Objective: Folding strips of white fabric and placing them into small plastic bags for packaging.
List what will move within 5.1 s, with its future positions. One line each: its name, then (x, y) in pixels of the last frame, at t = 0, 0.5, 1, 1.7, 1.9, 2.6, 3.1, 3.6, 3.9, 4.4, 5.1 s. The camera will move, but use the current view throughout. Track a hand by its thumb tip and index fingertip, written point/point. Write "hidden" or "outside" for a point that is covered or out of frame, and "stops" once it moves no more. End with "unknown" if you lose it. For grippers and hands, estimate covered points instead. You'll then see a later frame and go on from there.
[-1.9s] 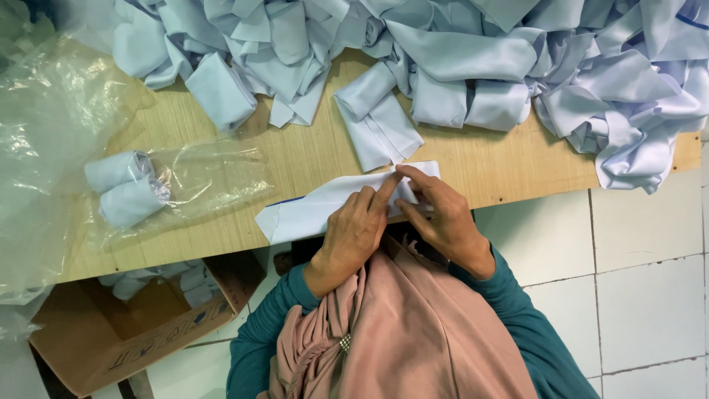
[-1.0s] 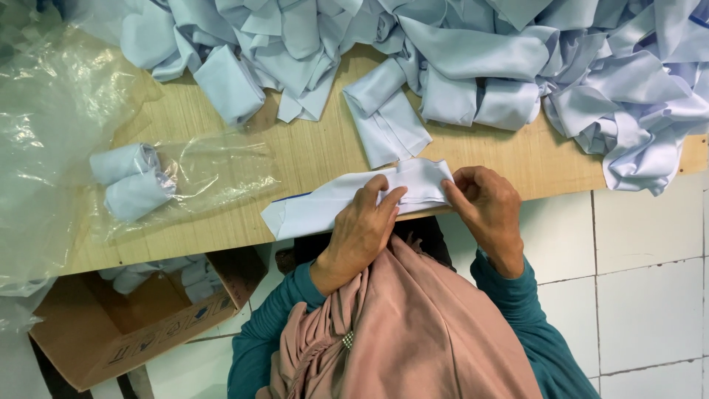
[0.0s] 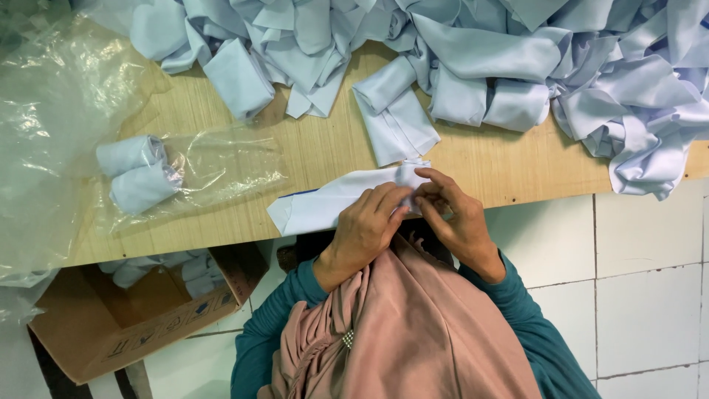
white fabric strip with blue edge: (350, 199) (351, 201) (386, 190) (371, 193) (373, 192) (406, 180) (402, 181) (407, 183) (392, 188) (393, 187) (385, 189)
left hand: (406, 206)/(408, 188) (401, 203)/(407, 190) (428, 200)/(443, 161) (408, 195)/(417, 161) (406, 194)/(415, 177) (397, 205)/(403, 175) (399, 204)/(404, 174) (387, 209)/(392, 177) (391, 211)/(394, 178) (387, 212)/(384, 174) (378, 213)/(372, 175)
right hand: (421, 199)/(419, 168) (410, 195)/(421, 181) (449, 179)/(454, 152) (422, 204)/(435, 163) (434, 198)/(444, 161) (449, 177)/(465, 143) (424, 190)/(426, 155) (423, 183)/(442, 144) (426, 185)/(416, 161) (407, 193)/(415, 161) (406, 193)/(388, 170)

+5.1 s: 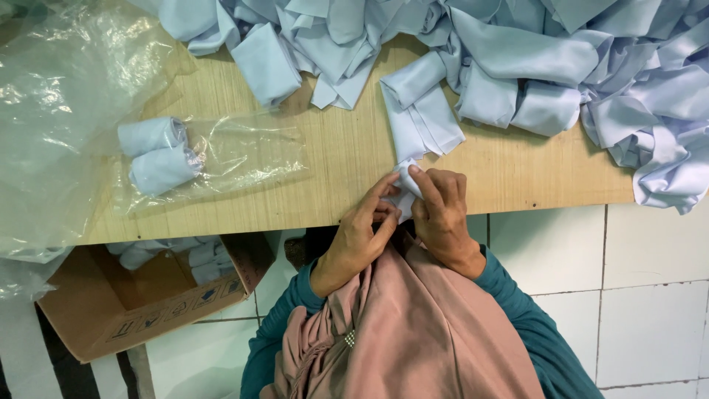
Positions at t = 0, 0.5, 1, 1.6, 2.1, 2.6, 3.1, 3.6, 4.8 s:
white fabric strip with blue edge: (407, 186) (401, 191) (397, 199) (341, 200) (308, 155) (320, 126) (313, 137) (285, 129) (205, 133)
small clear plastic bag with fabric rolls: (212, 158) (212, 158) (212, 158) (212, 158) (212, 158) (202, 155) (193, 170) (199, 174) (195, 164)
left hand: (398, 210)/(396, 171) (389, 205)/(386, 171) (389, 206)/(387, 173) (339, 207)/(335, 181) (279, 189)/(263, 160) (278, 162)/(271, 159) (275, 177)/(267, 172) (275, 177)/(267, 164) (271, 147)/(233, 115)
right hand: (426, 191)/(412, 167) (411, 206)/(415, 178) (399, 212)/(399, 181) (346, 207)/(331, 210) (314, 167)/(286, 162) (334, 138)/(309, 126) (321, 159)/(304, 141) (290, 154)/(278, 137) (358, 74)/(334, 63)

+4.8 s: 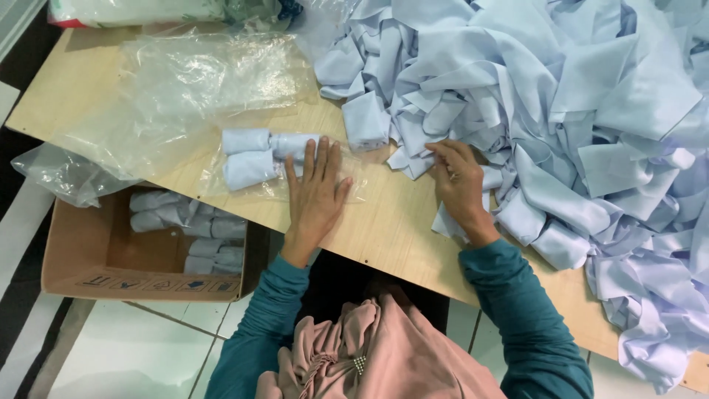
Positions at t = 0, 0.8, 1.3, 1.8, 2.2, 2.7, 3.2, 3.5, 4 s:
layered white fabric pieces: (419, 150) (440, 170) (477, 195) (461, 220) (464, 204) (478, 191) (488, 190) (484, 190) (479, 195)
left hand: (351, 178)/(338, 145) (447, 138)/(450, 122) (427, 134)/(460, 124) (474, 222)/(478, 193) (469, 166)/(449, 186) (471, 167)/(475, 127) (438, 162)/(462, 148) (420, 157)/(448, 158) (447, 188)/(442, 182)
right hand: (438, 158)/(429, 143) (453, 182)/(457, 176) (510, 176)/(498, 175) (542, 162)/(541, 150) (565, 160)/(557, 155) (486, 185)/(488, 184) (517, 191)/(518, 181) (526, 194)/(519, 181) (501, 191)/(501, 184)

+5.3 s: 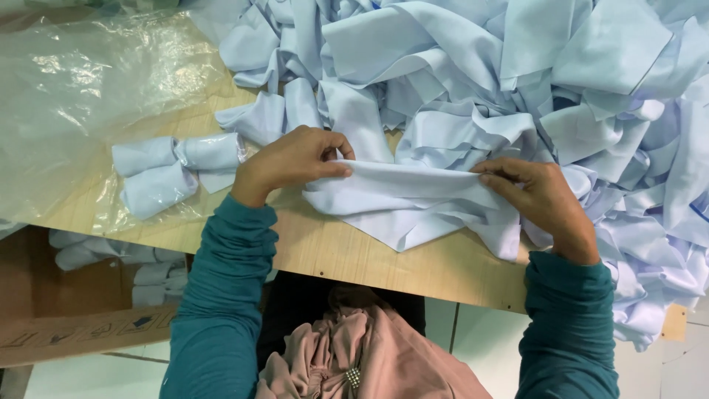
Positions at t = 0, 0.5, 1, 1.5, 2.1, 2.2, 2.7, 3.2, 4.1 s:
layered white fabric pieces: (412, 199) (421, 190) (421, 187) (420, 189) (418, 218) (418, 220) (418, 227) (418, 229) (423, 246)
left hand: (349, 171)/(347, 168) (363, 141)/(364, 128) (414, 221)/(417, 210) (411, 261)/(416, 232) (382, 279)/(387, 249) (373, 273)/(378, 240) (343, 255)/(355, 236) (356, 218)/(356, 211) (362, 227)/(365, 203)
right hand: (483, 182)/(475, 169) (512, 173)/(505, 181) (507, 162)/(511, 160) (467, 240)/(469, 219) (511, 287)/(505, 271) (498, 267)/(496, 252) (503, 239)/(499, 230) (495, 193)/(499, 189) (515, 219)/(516, 212)

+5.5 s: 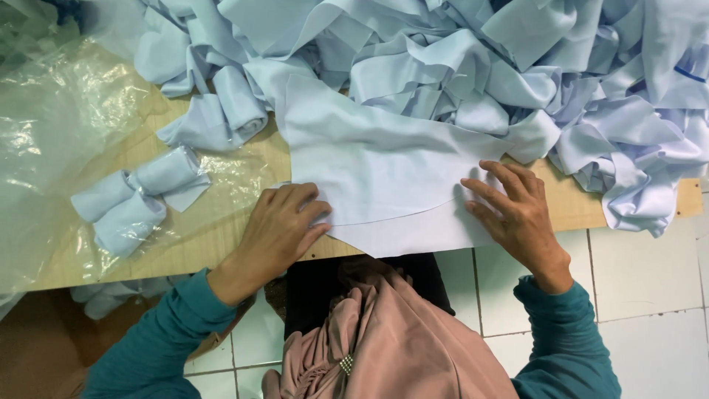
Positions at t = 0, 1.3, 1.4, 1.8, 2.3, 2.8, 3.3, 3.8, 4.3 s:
layered white fabric pieces: (393, 177) (390, 198) (391, 199) (398, 188) (403, 187) (402, 197) (408, 202) (394, 207) (419, 204)
left hand: (329, 226)/(326, 209) (350, 249)/(341, 247) (355, 258)/(348, 252) (348, 219)/(347, 212) (329, 157)/(332, 130) (321, 163)/(328, 160) (354, 244)/(336, 232) (444, 210)/(457, 197) (472, 226)/(483, 195)
right hand: (469, 199)/(464, 182) (452, 242)/(437, 228) (461, 240)/(447, 236) (495, 209)/(478, 199) (497, 173)/(496, 158) (491, 173)/(487, 169) (520, 197)/(501, 187) (499, 188)/(507, 173) (523, 179)/(532, 171)

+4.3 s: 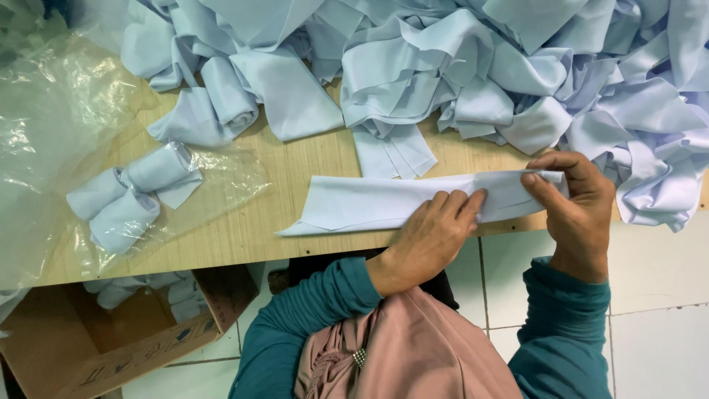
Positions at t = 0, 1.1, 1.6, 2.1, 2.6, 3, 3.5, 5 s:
layered white fabric pieces: (415, 202) (366, 207) (370, 209) (368, 207) (370, 206) (369, 203) (365, 211) (363, 202)
left hand: (471, 225)/(482, 193) (349, 207)/(353, 177) (346, 206)/(354, 185) (374, 224)/(388, 204) (409, 237)/(410, 215) (385, 265)/(388, 240) (377, 274)/(379, 249) (363, 244)/(359, 229)
right hand: (526, 176)/(535, 168) (363, 196)/(358, 165) (417, 202)/(410, 179) (420, 205)/(443, 172) (443, 207)/(413, 207) (424, 250)/(407, 245) (407, 257)/(389, 258) (386, 232)/(381, 218)

